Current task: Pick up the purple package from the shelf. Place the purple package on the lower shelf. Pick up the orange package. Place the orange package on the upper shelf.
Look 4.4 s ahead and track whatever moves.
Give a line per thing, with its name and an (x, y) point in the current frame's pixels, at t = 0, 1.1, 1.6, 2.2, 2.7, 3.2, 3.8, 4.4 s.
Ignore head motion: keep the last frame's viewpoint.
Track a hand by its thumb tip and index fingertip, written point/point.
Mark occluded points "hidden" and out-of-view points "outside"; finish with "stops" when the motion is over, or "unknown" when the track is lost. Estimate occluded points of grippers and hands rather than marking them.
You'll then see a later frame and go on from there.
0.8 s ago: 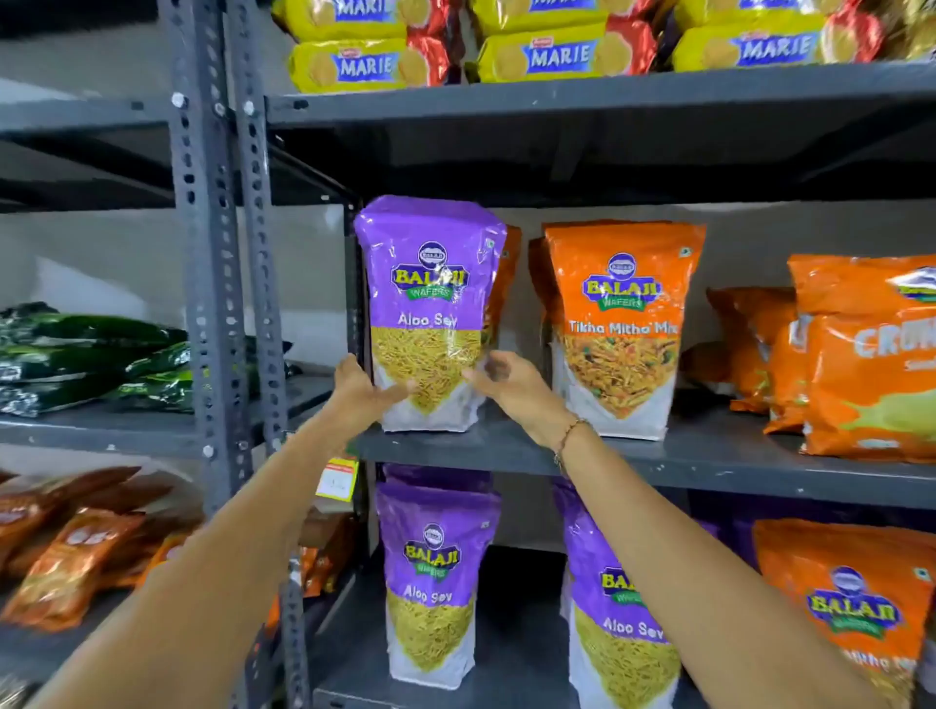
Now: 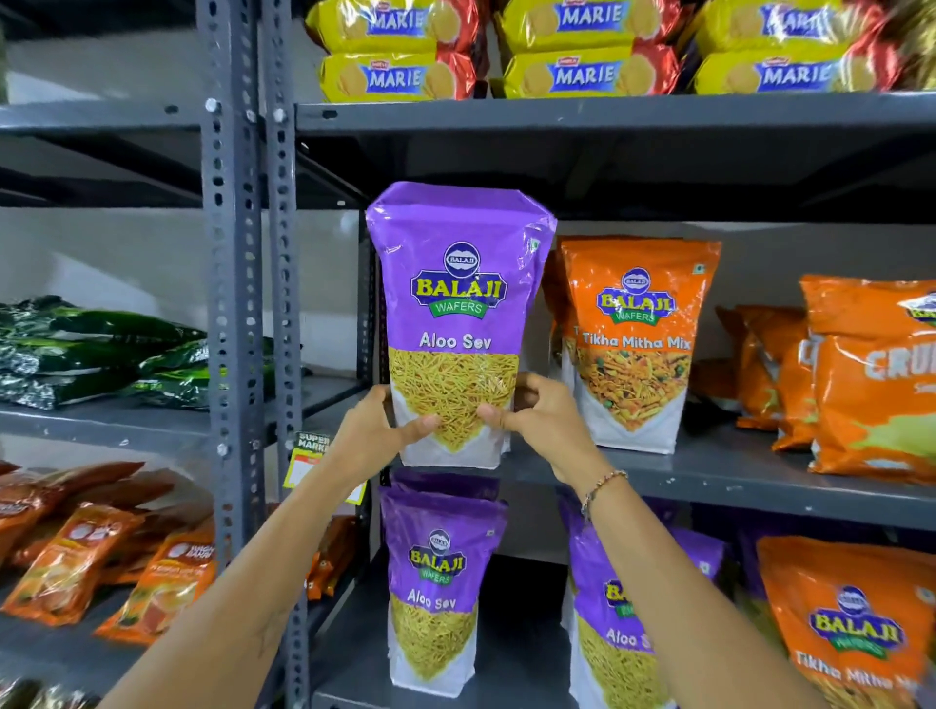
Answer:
purple Balaji Aloo Sev pouch: (456, 325) outside (796, 677) (758, 642) (739, 632) (749, 640) stops
orange Balaji Tikha Mitha Mix pouch: (854, 636) (854, 636) (854, 636) (861, 639) (902, 659) (893, 659) outside outside
left hand: (447, 413)/(404, 397) outside outside outside outside outside/(802, 701) outside outside/(811, 673)
right hand: (476, 410)/(488, 388) outside outside outside outside outside outside outside

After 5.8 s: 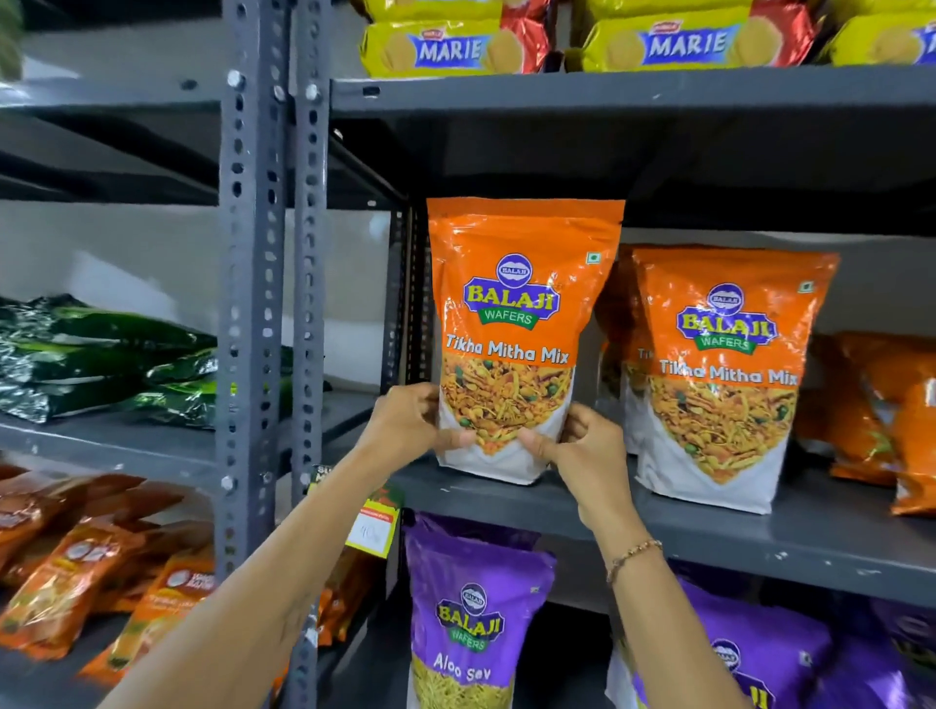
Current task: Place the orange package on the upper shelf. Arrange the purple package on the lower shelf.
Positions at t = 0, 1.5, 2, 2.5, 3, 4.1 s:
orange Balaji Tikha Mitha Mix pouch: (513, 339) (495, 343) (492, 341) (492, 341) hidden hidden
left hand: (481, 442)/(461, 406) (471, 434)/(456, 405) (455, 418)/(412, 372) (675, 569)/(668, 579) outside outside
right hand: (514, 438)/(531, 419) (509, 429)/(530, 403) (538, 420)/(569, 390) (713, 619)/(710, 619) outside outside

